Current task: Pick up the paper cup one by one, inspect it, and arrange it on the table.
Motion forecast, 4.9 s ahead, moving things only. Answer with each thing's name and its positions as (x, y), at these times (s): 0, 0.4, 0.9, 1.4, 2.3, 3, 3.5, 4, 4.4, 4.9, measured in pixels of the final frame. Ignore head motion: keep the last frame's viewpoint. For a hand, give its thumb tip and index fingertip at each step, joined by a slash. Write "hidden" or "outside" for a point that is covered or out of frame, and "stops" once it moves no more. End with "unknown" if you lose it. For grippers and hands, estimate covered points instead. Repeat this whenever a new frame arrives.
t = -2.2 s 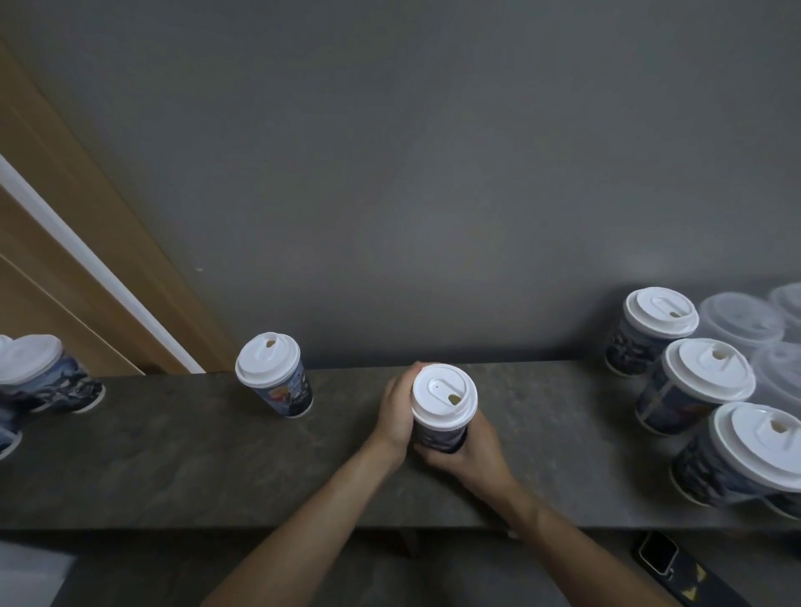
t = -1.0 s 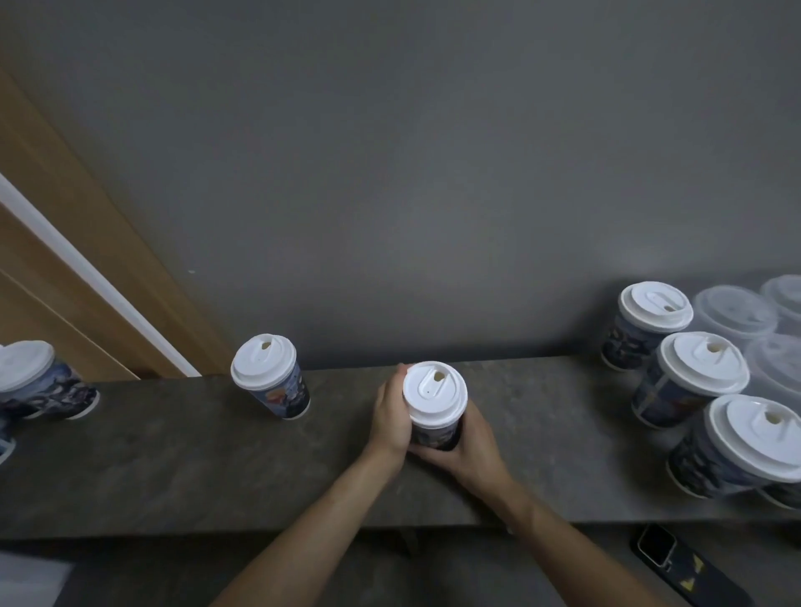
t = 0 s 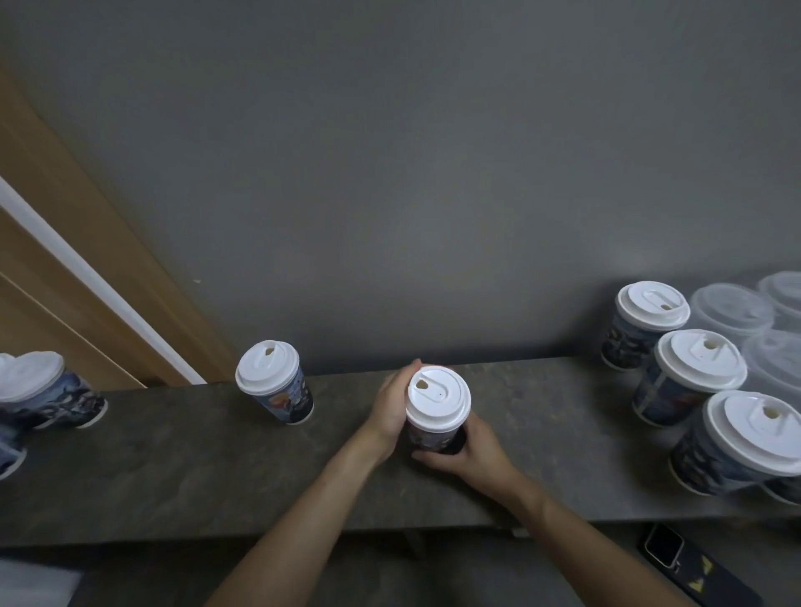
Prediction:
blue printed paper cup with white lid: (437, 409) (400, 330) (415, 246) (438, 220) (454, 214) (438, 224) (454, 213) (444, 213) (443, 222) (437, 243)
left hand: (417, 365)/(444, 375) (344, 250)/(413, 274) (416, 190)/(411, 191) (425, 159)/(431, 169) (440, 173)/(427, 153) (435, 178)/(420, 166) (430, 167)/(433, 185) (439, 169)/(417, 167) (425, 176)/(428, 183) (429, 185)/(427, 186)
right hand: (412, 452)/(428, 397) (413, 339)/(396, 366) (437, 242)/(380, 305) (475, 226)/(405, 286) (483, 217)/(404, 303) (487, 225)/(400, 298) (504, 219)/(396, 288) (494, 212)/(406, 265) (496, 228)/(403, 295) (486, 244)/(397, 299)

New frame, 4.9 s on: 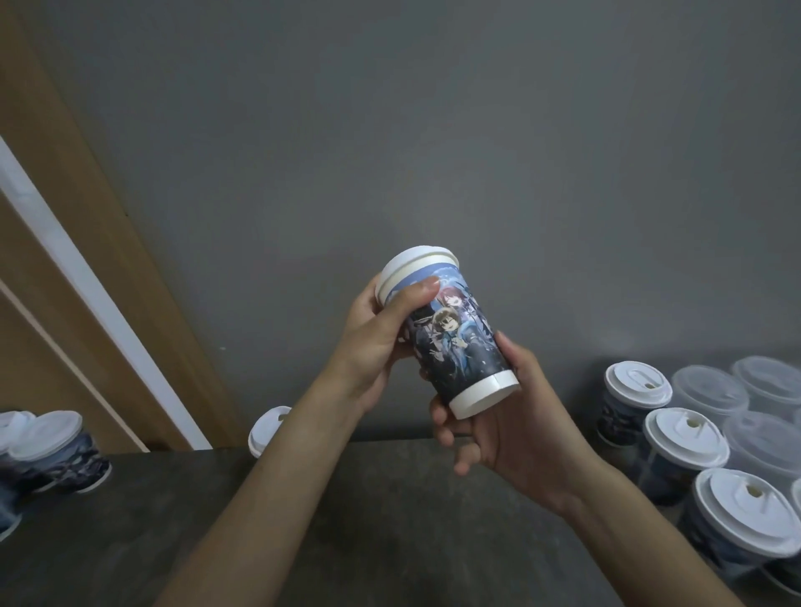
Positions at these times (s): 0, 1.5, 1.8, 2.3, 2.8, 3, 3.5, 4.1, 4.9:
blue printed paper cup with white lid: (446, 332) (442, 409) (450, 384) (561, 420) (574, 399) (574, 403) stops
blue printed paper cup with white lid: (268, 433) (268, 433) (268, 433) (268, 433) (268, 433) (268, 433) (268, 433) (318, 505) (388, 470)
left hand: (439, 286)/(435, 282) (432, 390)/(466, 385) (394, 362)/(440, 367) (594, 459)/(553, 407) (595, 433)/(559, 390) (591, 445)/(547, 403) (364, 426)/(356, 409) (404, 478)/(375, 421) (371, 455)/(394, 441)
right hand: (483, 332)/(411, 373) (427, 367)/(461, 358) (458, 383)/(489, 354) (553, 476)/(578, 431) (573, 459)/(594, 422) (572, 463)/(596, 434) (406, 473)/(405, 438) (372, 509)/(380, 446) (384, 525)/(414, 463)

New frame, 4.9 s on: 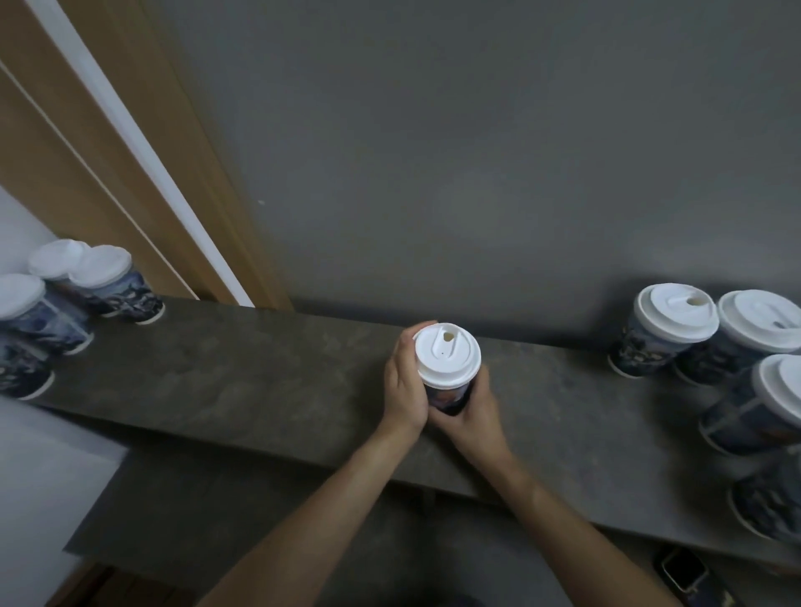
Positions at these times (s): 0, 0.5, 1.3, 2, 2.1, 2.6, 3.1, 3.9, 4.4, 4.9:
left hand: (412, 342)/(438, 332) (415, 343)/(444, 338) (421, 336)/(445, 340) (444, 326)/(462, 342) (431, 333)/(452, 340) (423, 330)/(446, 340) (430, 330)/(453, 342) (422, 334)/(446, 341) (427, 331)/(453, 340) (437, 319)/(471, 340)

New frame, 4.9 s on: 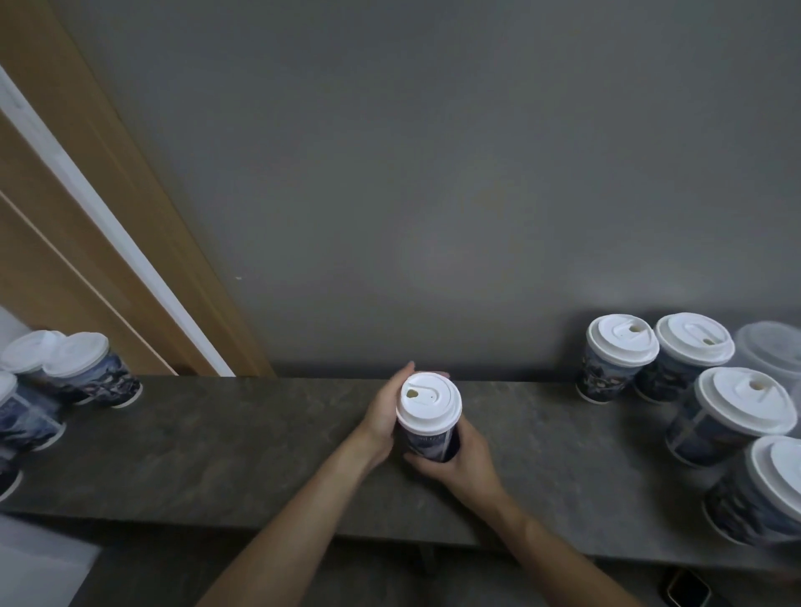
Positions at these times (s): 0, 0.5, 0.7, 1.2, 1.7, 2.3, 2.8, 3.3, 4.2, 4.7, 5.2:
blue printed paper cup with white lid: (429, 415) (426, 391) (431, 384) (457, 364) (487, 335) (499, 329) (506, 335) (511, 321) (497, 326) (501, 333) (492, 326)
left hand: (413, 371)/(446, 387) (373, 343)/(421, 352) (399, 314)/(446, 339) (469, 326)/(461, 314) (467, 294)/(500, 322) (527, 300)/(483, 252) (537, 304)/(492, 268) (531, 269)/(503, 267) (507, 269)/(508, 287) (491, 268)/(520, 312) (491, 275)/(490, 281)
right hand: (408, 459)/(430, 403) (423, 413)/(421, 414) (447, 391)/(408, 415) (473, 373)/(442, 394) (524, 321)/(459, 359) (498, 378)/(500, 357) (514, 366)/(504, 350) (547, 332)/(491, 348) (523, 326)/(467, 344) (520, 307)/(459, 357) (524, 323)/(468, 355)

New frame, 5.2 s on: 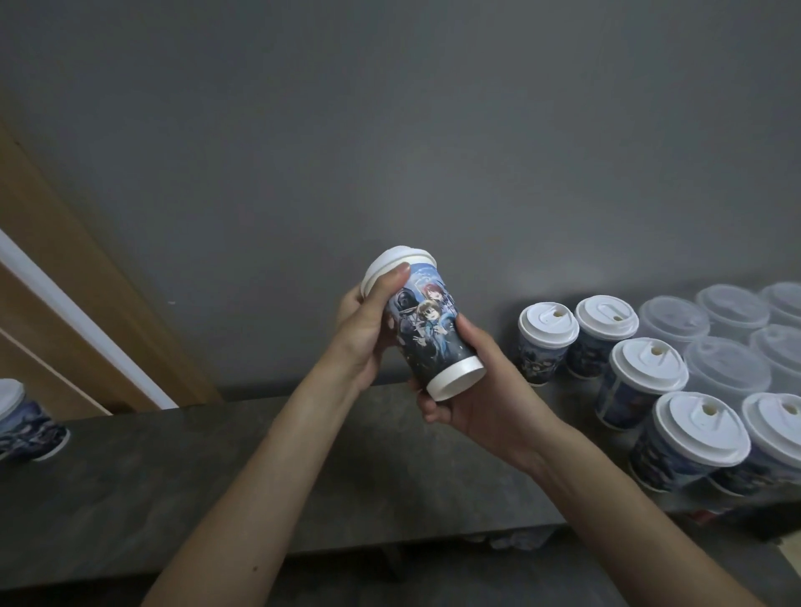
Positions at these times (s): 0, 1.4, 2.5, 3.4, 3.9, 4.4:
blue printed paper cup with white lid: (423, 322) (561, 405) (574, 387) stops
blue printed paper cup with white lid: (26, 423) (26, 423) (26, 423) (26, 423) (26, 409) (294, 424)
left hand: (416, 275)/(419, 281) (581, 430)/(541, 359) (519, 425)/(497, 397) (49, 486)/(15, 474) (26, 412)/outside (280, 439)/(247, 408)
right hand: (447, 315)/(402, 352) (545, 435)/(570, 393) (545, 458)/(564, 434) (140, 485)/(153, 444) (129, 456)/(139, 421) (264, 476)/(284, 411)

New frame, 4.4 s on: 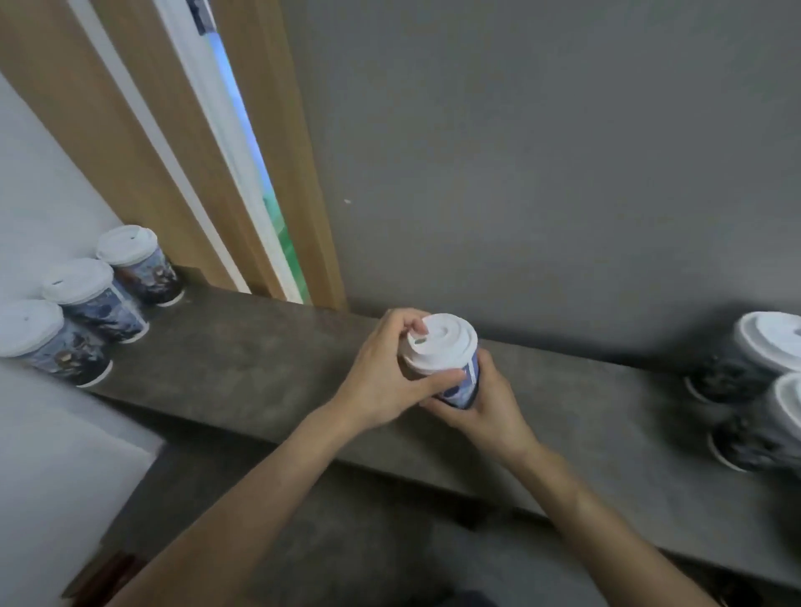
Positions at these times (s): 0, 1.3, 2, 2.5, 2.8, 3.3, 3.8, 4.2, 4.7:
blue printed paper cup with white lid: (443, 360) (608, 413) (602, 409) (594, 405) (593, 401) (584, 396) (588, 405) stops
left hand: (458, 377)/(424, 334) (570, 370)/(607, 374) (561, 371)/(593, 373) (568, 353)/(605, 370) (553, 355)/(584, 365) (563, 344)/(596, 364) (564, 348)/(592, 373) (571, 348)/(599, 373) (555, 357)/(587, 373)
right hand: (421, 404)/(451, 347) (548, 445)/(592, 398) (545, 436)/(584, 387) (542, 436)/(577, 384) (540, 432)/(577, 386) (541, 432)/(573, 390) (539, 433)/(570, 386) (540, 436)/(569, 389) (537, 432)/(574, 381)

